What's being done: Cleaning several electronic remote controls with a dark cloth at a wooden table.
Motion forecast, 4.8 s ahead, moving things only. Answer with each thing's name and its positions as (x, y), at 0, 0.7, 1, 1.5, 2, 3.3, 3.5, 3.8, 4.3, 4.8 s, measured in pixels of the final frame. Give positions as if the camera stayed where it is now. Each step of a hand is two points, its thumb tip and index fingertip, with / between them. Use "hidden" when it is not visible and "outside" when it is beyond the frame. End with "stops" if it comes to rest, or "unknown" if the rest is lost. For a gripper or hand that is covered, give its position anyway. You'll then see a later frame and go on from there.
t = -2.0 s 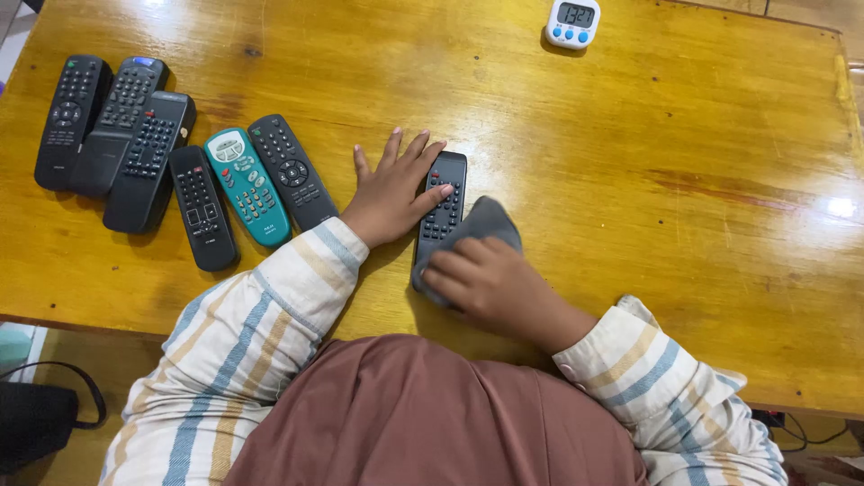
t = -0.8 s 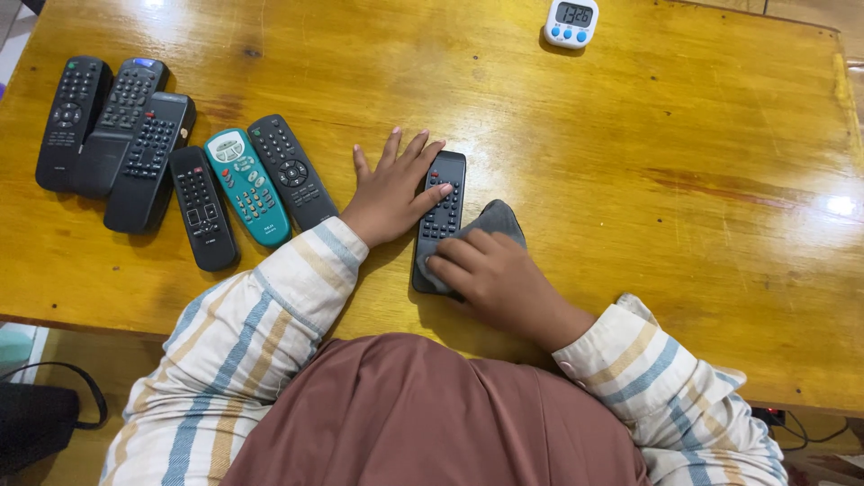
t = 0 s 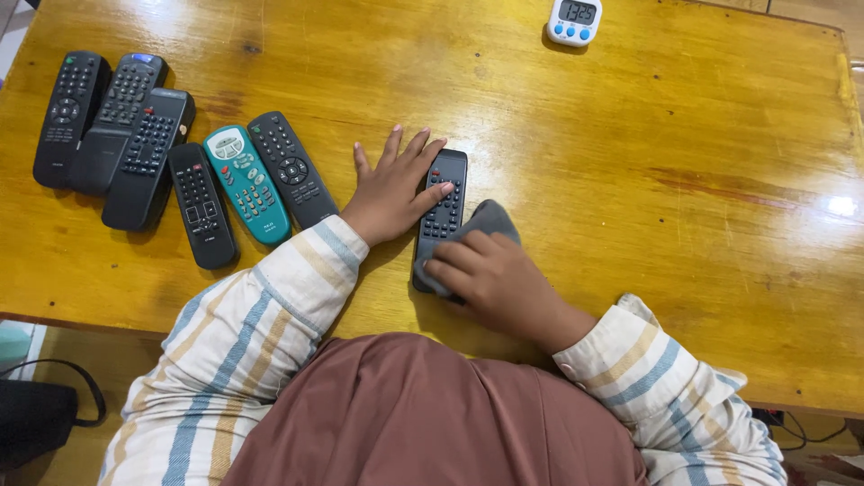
dark gray cleaning cloth: (479, 234) (467, 247) (476, 239) (468, 247) (468, 246) (474, 240) (468, 245) (477, 234) (470, 251) (470, 248)
right hand: (444, 297)/(429, 268) (435, 327)/(420, 298) (442, 303)/(427, 276) (437, 327)/(420, 298) (439, 315)/(423, 292) (441, 297)/(425, 278) (442, 319)/(421, 296) (443, 290)/(428, 271) (434, 332)/(420, 303) (432, 329)/(421, 297)

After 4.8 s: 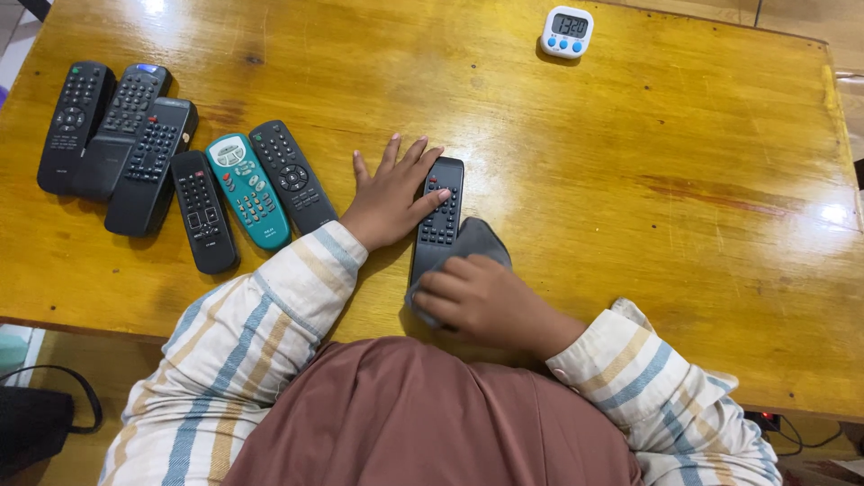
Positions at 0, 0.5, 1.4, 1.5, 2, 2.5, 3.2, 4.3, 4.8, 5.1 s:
dark gray cleaning cloth: (467, 252) (484, 242) (487, 242) (471, 256) (471, 253) (478, 247) (471, 255) (488, 237) (482, 244) (482, 244)
right hand: (430, 333)/(419, 300) (427, 302)/(429, 274) (422, 305)/(428, 274) (416, 336)/(416, 304) (420, 333)/(420, 303) (420, 313)/(428, 283) (421, 338)/(419, 308) (434, 295)/(430, 273) (426, 308)/(426, 285) (428, 308)/(430, 282)

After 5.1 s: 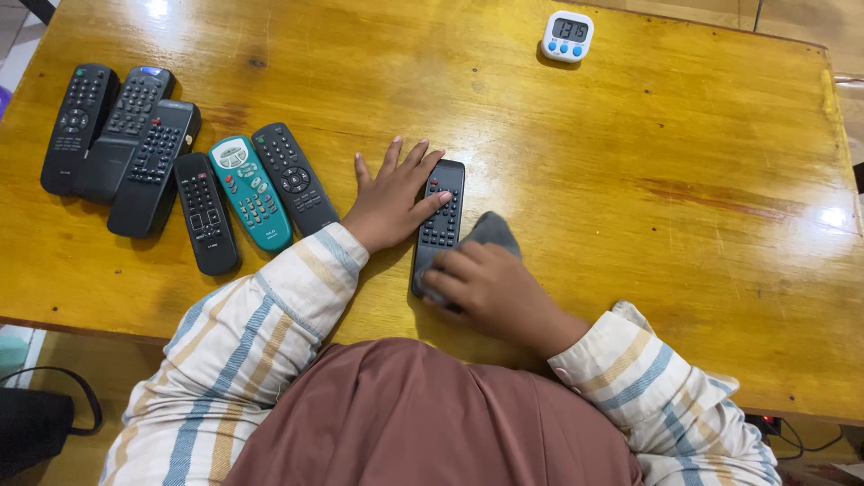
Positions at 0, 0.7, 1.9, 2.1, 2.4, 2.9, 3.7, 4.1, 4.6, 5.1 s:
right hand: (428, 308)/(430, 282) (422, 340)/(420, 314) (427, 309)/(429, 287) (427, 336)/(425, 312) (434, 324)/(429, 298) (432, 333)/(424, 307) (432, 301)/(432, 277) (433, 297)/(435, 277) (431, 305)/(429, 288) (434, 311)/(426, 292)

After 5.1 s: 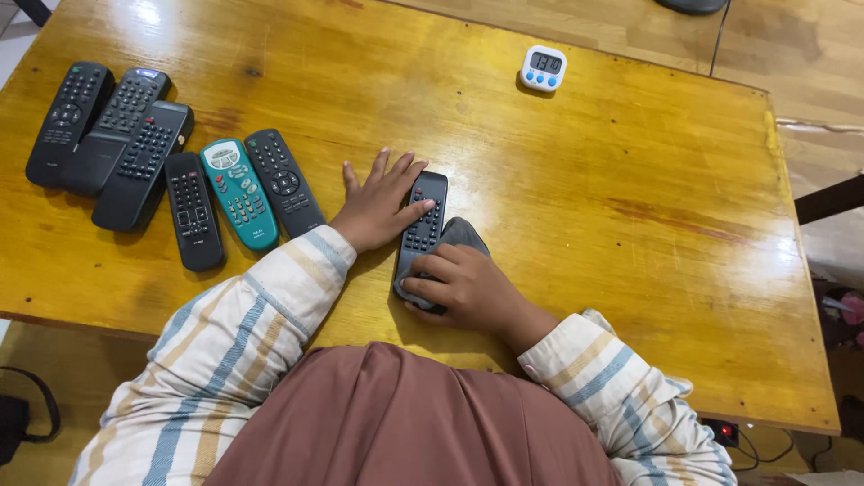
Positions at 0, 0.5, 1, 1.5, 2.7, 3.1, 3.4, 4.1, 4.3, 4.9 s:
slim black remote with red button: (421, 234) (419, 233) (418, 234) (422, 230) (416, 234) (416, 239) (418, 238) (418, 239) (413, 247) (409, 254)
left hand: (431, 205)/(423, 162) (432, 204)/(425, 167) (430, 204)/(423, 167) (434, 202)/(427, 165) (427, 204)/(416, 163) (426, 211)/(415, 171) (429, 206)/(416, 170) (430, 208)/(417, 172) (428, 207)/(412, 181) (429, 207)/(422, 180)
right hand: (413, 306)/(407, 287) (402, 324)/(406, 297) (403, 318)/(404, 293) (402, 317)/(408, 289) (402, 291)/(412, 272) (403, 314)/(407, 296) (404, 311)/(402, 285) (423, 303)/(411, 280) (414, 327)/(402, 309) (405, 312)/(408, 292)

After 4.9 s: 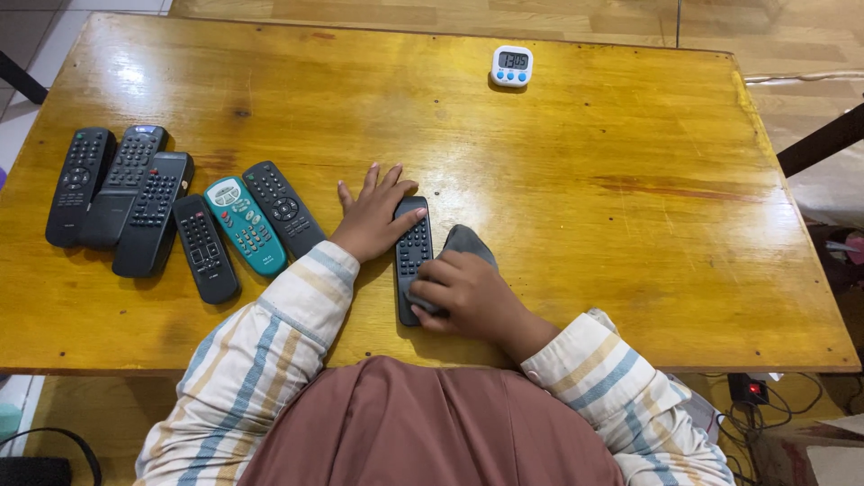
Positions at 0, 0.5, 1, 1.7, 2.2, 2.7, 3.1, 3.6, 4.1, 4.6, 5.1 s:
slim black remote with red button: (413, 259) (413, 259) (412, 259) (414, 258) (434, 191) (429, 186) (443, 201) (440, 200) (442, 207) (435, 213) (431, 206)
dark gray cleaning cloth: (463, 252) (455, 259) (451, 263) (452, 262) (455, 240) (474, 168) (473, 174) (466, 183) (481, 175) (473, 183) (464, 192)
left hand: (424, 212)/(414, 188) (423, 212)/(418, 188) (423, 212)/(416, 188) (423, 211)/(418, 195) (408, 157)/(451, 167) (408, 148)/(444, 175) (434, 170)/(458, 187) (432, 169)/(453, 184) (435, 171)/(456, 191) (425, 167)/(449, 184) (414, 159)/(446, 182)
right hand: (417, 311)/(416, 291) (410, 337)/(416, 310) (411, 347)/(413, 320) (412, 345)/(403, 314) (420, 280)/(410, 261) (480, 153)/(474, 127) (474, 172)/(466, 143) (464, 182)/(453, 154) (480, 172)/(467, 147) (470, 179)/(462, 152) (460, 188)/(448, 160)

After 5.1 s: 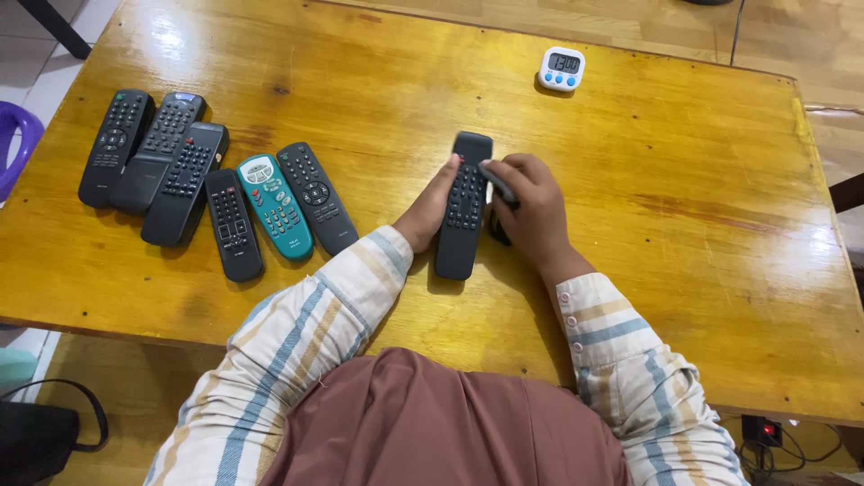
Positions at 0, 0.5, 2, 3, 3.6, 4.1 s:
left hand: (452, 154)/(481, 181) (463, 165)/(486, 170) (470, 173)/(492, 169) (464, 168)/(486, 177) stops

